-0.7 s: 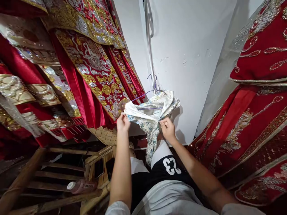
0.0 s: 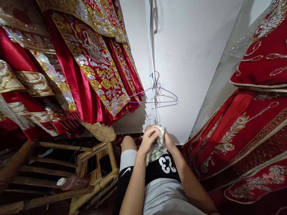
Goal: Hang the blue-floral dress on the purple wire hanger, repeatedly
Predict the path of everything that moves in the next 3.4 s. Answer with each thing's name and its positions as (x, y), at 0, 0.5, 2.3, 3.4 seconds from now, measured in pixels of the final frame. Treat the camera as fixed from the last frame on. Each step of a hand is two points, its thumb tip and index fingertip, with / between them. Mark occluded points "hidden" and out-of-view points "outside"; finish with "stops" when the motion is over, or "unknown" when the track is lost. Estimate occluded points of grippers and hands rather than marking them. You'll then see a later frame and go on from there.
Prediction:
blue-floral white dress: (157, 143) (156, 149) (152, 125) (156, 118)
purple wire hanger: (153, 94) (153, 94) (160, 95) (155, 91)
left hand: (159, 132)/(159, 136) (154, 140)/(156, 144) (138, 101)/(140, 97) (136, 102)/(138, 96)
right hand: (163, 128)/(155, 132) (156, 143)/(154, 138) (167, 109)/(167, 107) (186, 101)/(179, 102)

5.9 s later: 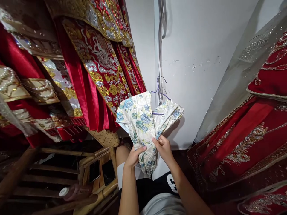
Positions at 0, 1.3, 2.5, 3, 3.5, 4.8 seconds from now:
blue-floral white dress: (147, 127) (161, 124) (156, 124) (170, 135) (176, 158) (159, 133)
purple wire hanger: (158, 97) (158, 97) (158, 97) (158, 97) (158, 97) (164, 100)
left hand: (147, 147)/(146, 137) (164, 150)/(166, 151) (121, 113)/(123, 116) (152, 131)/(153, 134) (175, 139)/(177, 135) (146, 103)/(147, 102)
right hand: (152, 138)/(159, 145) (164, 113)/(164, 116) (164, 126)/(164, 132) (168, 136)/(170, 145) (171, 145)/(172, 149) (175, 115)/(171, 115)

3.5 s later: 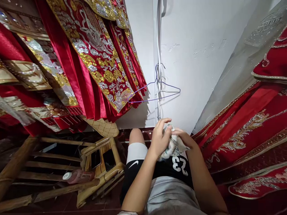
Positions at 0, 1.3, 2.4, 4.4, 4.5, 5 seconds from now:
blue-floral white dress: (173, 145) (157, 123) (160, 117) (156, 112) (156, 111) (159, 117)
purple wire hanger: (156, 88) (163, 89) (157, 83) (173, 77) (171, 77) (165, 85)
left hand: (172, 127)/(175, 123) (144, 92)/(146, 91) (139, 90)/(139, 92) (139, 99)/(145, 98) (137, 102)/(142, 101) (155, 128)/(150, 122)
right hand: (168, 133)/(169, 137) (173, 105)/(170, 105) unknown

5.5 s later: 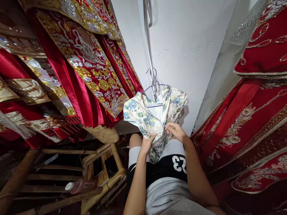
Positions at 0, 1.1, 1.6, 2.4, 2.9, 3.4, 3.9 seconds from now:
blue-floral white dress: (157, 119) (156, 119) (156, 120) (155, 117) (155, 116) (157, 119) (158, 114)
left hand: (156, 133)/(153, 126) (156, 134)/(153, 129) (143, 135)/(137, 134) (162, 133)/(159, 136) (161, 131)/(160, 132) (156, 95)/(157, 98) (137, 86)/(138, 89)
right hand: (163, 127)/(165, 131) (166, 123)/(167, 126) (166, 125)/(167, 129) (159, 116)/(160, 119) (157, 89)/(159, 92) (157, 94)/(159, 97) (157, 118)/(158, 119)

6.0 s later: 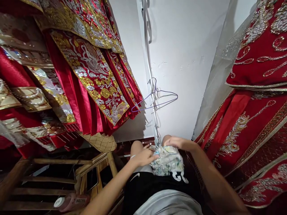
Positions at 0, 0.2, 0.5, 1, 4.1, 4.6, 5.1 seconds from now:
blue-floral white dress: (168, 160) (159, 151) (157, 135) (154, 136) (140, 141) (148, 130) (151, 125)
left hand: (162, 156)/(156, 162) (145, 153)/(138, 155) (136, 136)/(135, 136) (131, 128)/(128, 130) unknown

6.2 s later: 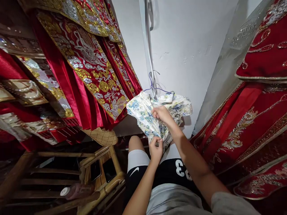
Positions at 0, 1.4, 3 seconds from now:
blue-floral white dress: (158, 116) (157, 117) (171, 153)
left hand: (161, 139)/(161, 141) (123, 119)/(124, 122) unknown
right hand: (153, 109)/(152, 113) (161, 128)/(162, 134) (171, 141)/(169, 140)

